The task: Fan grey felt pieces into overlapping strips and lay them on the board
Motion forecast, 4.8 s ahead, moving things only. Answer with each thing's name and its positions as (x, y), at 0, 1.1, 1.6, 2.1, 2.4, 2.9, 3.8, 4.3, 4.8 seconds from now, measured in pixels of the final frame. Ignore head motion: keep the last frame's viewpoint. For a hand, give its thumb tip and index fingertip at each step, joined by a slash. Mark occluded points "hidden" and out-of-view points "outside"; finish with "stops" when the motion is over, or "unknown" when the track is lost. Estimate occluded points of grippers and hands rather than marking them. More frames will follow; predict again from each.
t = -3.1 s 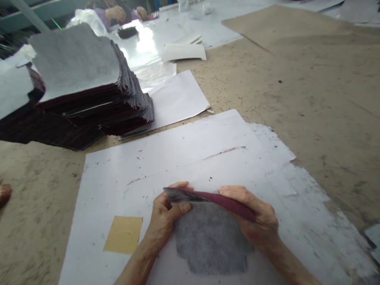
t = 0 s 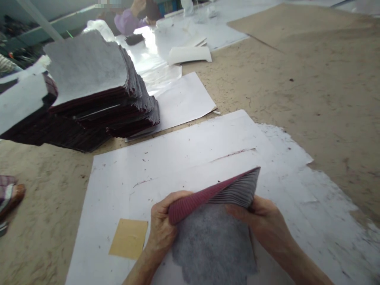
bunch of grey felt pieces with maroon backing: (215, 230) (208, 216) (212, 213) (210, 213) (208, 215) (210, 220) (208, 204) (205, 194) (205, 191)
left hand: (191, 206)/(189, 194) (209, 232)/(199, 197) (187, 181)/(173, 172) (186, 182)/(181, 175) (184, 180)/(177, 171) (184, 178)/(178, 171) (147, 181)/(159, 160) (180, 176)/(172, 165) (183, 168)/(176, 167)
right hand: (228, 205)/(224, 199) (215, 237)/(216, 206) (230, 191)/(240, 180) (222, 180)/(224, 177) (217, 174)/(214, 169) (214, 180)/(213, 175) (233, 191)/(242, 158) (234, 186)/(237, 175) (223, 176)/(227, 171)

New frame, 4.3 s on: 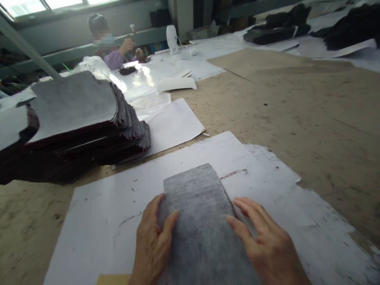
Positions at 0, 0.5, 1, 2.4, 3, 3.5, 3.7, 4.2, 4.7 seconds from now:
bunch of grey felt pieces with maroon backing: (201, 230) (201, 225) (199, 225) (197, 222) (199, 234) (205, 254) (200, 243) (199, 239) (194, 223)
left hand: (173, 208)/(163, 194) (176, 197)/(168, 197) (177, 193)/(166, 181) (179, 186)/(177, 182) (177, 202)/(167, 187) (176, 207)/(169, 203) (172, 209)/(149, 193) outside/(205, 263) (168, 237)/(157, 214)
right hand: (230, 216)/(232, 202) (218, 203)/(221, 197) (213, 200)/(212, 188) (208, 192)/(207, 181) (208, 206)/(209, 193) (211, 209)/(209, 189) (215, 214)/(219, 183) outside/(218, 256) (230, 218)/(228, 201)

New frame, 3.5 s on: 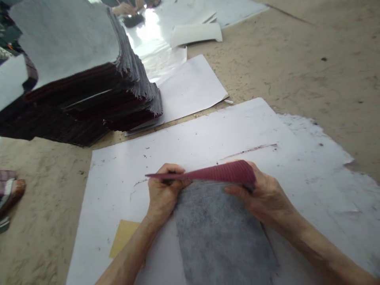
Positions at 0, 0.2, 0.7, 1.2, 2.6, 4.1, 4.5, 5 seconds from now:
bunch of grey felt pieces with maroon backing: (220, 222) (216, 212) (211, 207) (210, 193) (213, 185) (211, 183) stops
left hand: (189, 176)/(183, 172) (185, 178)/(162, 160) (227, 279)/(216, 228) (181, 202)/(170, 180) (190, 158)/(189, 150) (180, 160)/(175, 169) (178, 163)/(176, 171) (178, 164)/(176, 170)
right hand: (228, 182)/(228, 162) (233, 187)/(243, 156) (239, 263)/(232, 225) (251, 193)/(251, 176) (223, 153)/(218, 142) (230, 162)/(240, 170) (233, 166)/(242, 179) (231, 167)/(239, 176)

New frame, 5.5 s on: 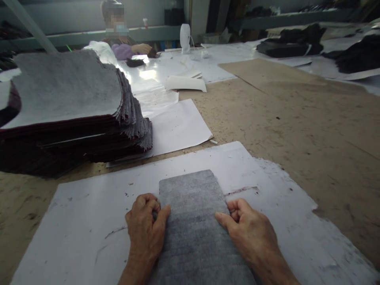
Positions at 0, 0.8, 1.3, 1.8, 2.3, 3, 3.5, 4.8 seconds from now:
bunch of grey felt pieces with maroon backing: (195, 231) (197, 241) (199, 243) (200, 238) (200, 240) (200, 246) (199, 247) (202, 252)
left hand: (165, 205)/(161, 215) (164, 209)/(163, 196) (165, 210)/(158, 218) (163, 216)/(156, 233) (163, 218)/(156, 235) (164, 220)/(157, 236) (163, 217)/(157, 235) (171, 228)/(171, 207)
right hand: (220, 210)/(226, 213) (220, 205)/(220, 190) (216, 206)/(224, 202) unknown

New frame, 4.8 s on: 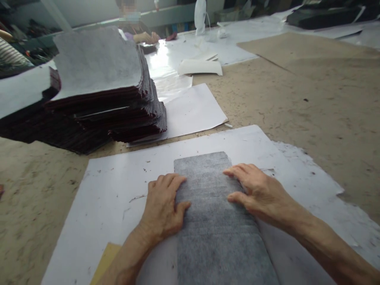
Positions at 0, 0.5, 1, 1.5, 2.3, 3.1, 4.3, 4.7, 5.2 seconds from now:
bunch of grey felt pieces with maroon backing: (214, 220) (214, 218) (214, 216) (214, 218) (215, 226) (215, 225) (215, 235) (210, 235) (221, 244)
left hand: (186, 199)/(186, 181) (185, 199)/(175, 205) (183, 206)/(172, 222) (183, 210)/(169, 228) (182, 214)/(168, 232) (182, 218)/(168, 235) (177, 217)/(170, 209) (182, 228)/(168, 194) (194, 188)/(191, 167)
right hand: (232, 192)/(225, 176) (232, 192)/(236, 187) (241, 203)/(244, 210) (242, 204)/(241, 205) (246, 220)/(249, 225) (243, 221)/(242, 215) (257, 227)/(261, 212) (210, 263)/(202, 222) outside/(186, 261)

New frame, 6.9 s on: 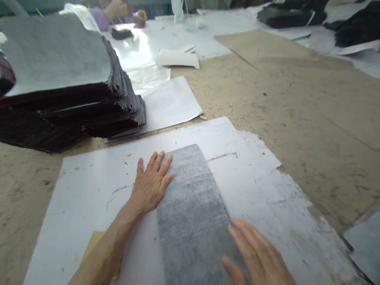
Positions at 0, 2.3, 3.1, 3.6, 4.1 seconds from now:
bunch of grey felt pieces with maroon backing: (195, 217) (187, 190) (187, 190) (187, 188) (186, 187)
left hand: (172, 174)/(171, 157) (169, 146)/(168, 142) (166, 193)/(156, 200) (166, 194)/(162, 208) (163, 192)/(154, 206)
right hand: (227, 242)/(231, 219) (170, 195)/(170, 170) (204, 182)/(213, 180) (210, 180)/(223, 192) (209, 178)/(220, 188)

